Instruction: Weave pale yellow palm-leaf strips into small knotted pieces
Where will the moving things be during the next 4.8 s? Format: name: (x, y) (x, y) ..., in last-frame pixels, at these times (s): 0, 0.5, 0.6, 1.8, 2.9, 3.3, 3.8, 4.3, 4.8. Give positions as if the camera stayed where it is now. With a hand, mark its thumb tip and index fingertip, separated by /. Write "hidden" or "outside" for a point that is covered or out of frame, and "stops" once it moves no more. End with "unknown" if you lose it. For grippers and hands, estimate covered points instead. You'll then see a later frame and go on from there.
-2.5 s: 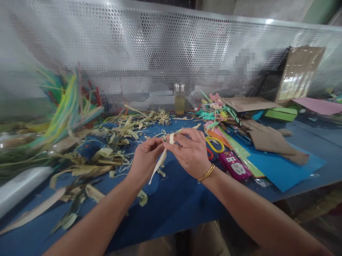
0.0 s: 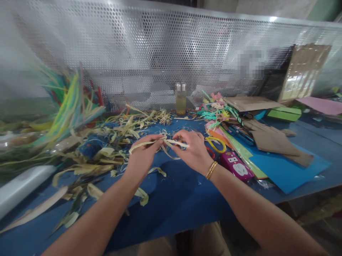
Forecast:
pale yellow palm-leaf strip weave: (165, 141) (161, 142) (162, 142) (168, 144) (174, 146) (171, 146) (172, 147) (178, 153) (182, 155)
left hand: (166, 140)/(164, 137) (161, 137)/(159, 138) (161, 138)/(160, 138) (166, 143)/(165, 144) (171, 148)/(173, 149) (170, 147)/(170, 150) (176, 150)/(170, 150) (181, 162)/(176, 154) (182, 162)/(178, 158)
right hand: (172, 146)/(174, 141) (167, 153)/(161, 152) (166, 154)/(162, 153) (171, 149)/(173, 151) (173, 142)/(177, 148) (174, 143)/(177, 147) (175, 142)/(178, 147) (188, 130)/(189, 137) (196, 123)/(196, 130)

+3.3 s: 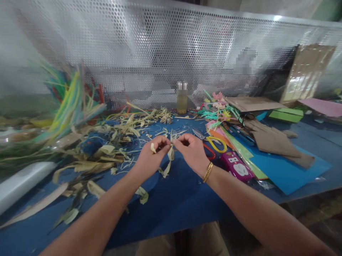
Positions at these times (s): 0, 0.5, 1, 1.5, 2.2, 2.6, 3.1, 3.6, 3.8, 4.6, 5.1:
pale yellow palm-leaf strip weave: (172, 144) (173, 146) (178, 152) (182, 154) (171, 139) (171, 138) (170, 140) (171, 140) (172, 140) (172, 144) (175, 150)
left hand: (171, 146)/(171, 149) (176, 149)/(170, 149) (182, 161)/(177, 153) (182, 161)/(179, 157) (171, 144)/(167, 140) (170, 143)/(167, 139) (173, 144)/(168, 138) (163, 148)/(173, 138) (169, 146)/(171, 138) (174, 144)/(174, 148) (177, 151)/(174, 154)
right hand: (175, 141)/(177, 146) (175, 141)/(178, 146) (189, 129)/(190, 136) (197, 123)/(197, 129) (176, 142)/(175, 146) (179, 139)/(180, 143) (174, 143)/(170, 142) (173, 140)/(177, 142) (172, 142)/(175, 144) (174, 140)/(174, 143) (178, 135)/(180, 138)

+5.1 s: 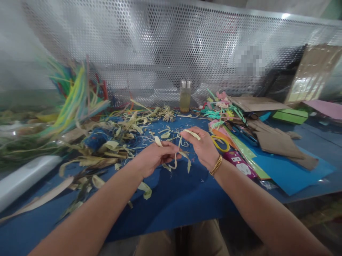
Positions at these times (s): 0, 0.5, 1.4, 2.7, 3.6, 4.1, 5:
pale yellow palm-leaf strip weave: (178, 148) (171, 138) (171, 141) (176, 139) (172, 140) (176, 138) (174, 138)
left hand: (181, 149)/(178, 151) (172, 134)/(172, 138) (174, 142)/(171, 141) (177, 143)/(175, 142) (176, 142)/(175, 145) (176, 142)/(177, 140) (176, 140)/(175, 144)
right hand: (182, 133)/(183, 135) (177, 139)/(181, 138) (179, 140)/(181, 144) (179, 136)/(178, 137) (181, 136)/(182, 139) (182, 130)/(183, 138) (180, 136)/(186, 144)

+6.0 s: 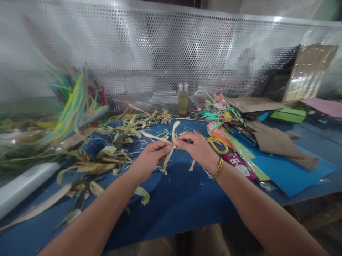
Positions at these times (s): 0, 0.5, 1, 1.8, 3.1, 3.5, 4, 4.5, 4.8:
left hand: (174, 147)/(175, 150) (176, 147)/(176, 156) (176, 149)/(170, 162) (171, 142)/(170, 147) (172, 143)/(171, 151) (172, 148)/(175, 148) (175, 147)/(175, 151) (174, 142)/(171, 150) unknown
right hand: (174, 142)/(175, 144) (173, 144)/(178, 150) (175, 140)/(181, 147) (191, 124)/(186, 140) (176, 141)/(179, 142) (176, 141)/(179, 143) (176, 139)/(179, 141) stops

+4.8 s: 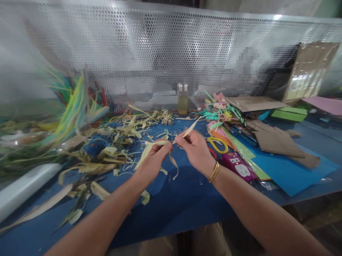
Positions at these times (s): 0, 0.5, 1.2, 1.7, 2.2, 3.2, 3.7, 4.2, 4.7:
pale yellow palm-leaf strip weave: (172, 143) (172, 143) (174, 144) (176, 142) (172, 143) (178, 138) (177, 135) (176, 137) (174, 142)
right hand: (176, 138)/(179, 141) (178, 137)/(179, 139) (178, 136)/(181, 140) (180, 133)/(184, 138) (173, 142)/(178, 138) (181, 132)/(185, 139) (182, 132)/(184, 136) (179, 135)/(182, 140) (172, 140)/(177, 149)

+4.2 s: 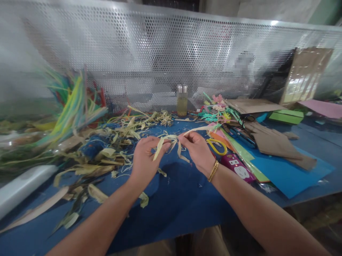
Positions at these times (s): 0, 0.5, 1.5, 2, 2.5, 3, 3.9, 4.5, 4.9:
pale yellow palm-leaf strip weave: (175, 139) (173, 144) (174, 147) (169, 146) (169, 143) (168, 142) (171, 143) stops
left hand: (170, 146)/(172, 144) (171, 148)/(173, 155) (174, 149)/(178, 155) (168, 147)/(170, 154) (167, 144)/(168, 153) (166, 143)/(166, 147) (171, 145)/(171, 145) (173, 147)/(173, 145) (171, 145)/(170, 147)
right hand: (179, 136)/(181, 142) (172, 142)/(177, 151) (177, 139)/(183, 141) (169, 152)/(174, 152) (174, 148)/(174, 147) (175, 147)/(174, 149) (174, 146)/(174, 145) (176, 145)/(176, 147) (174, 147)/(174, 148)

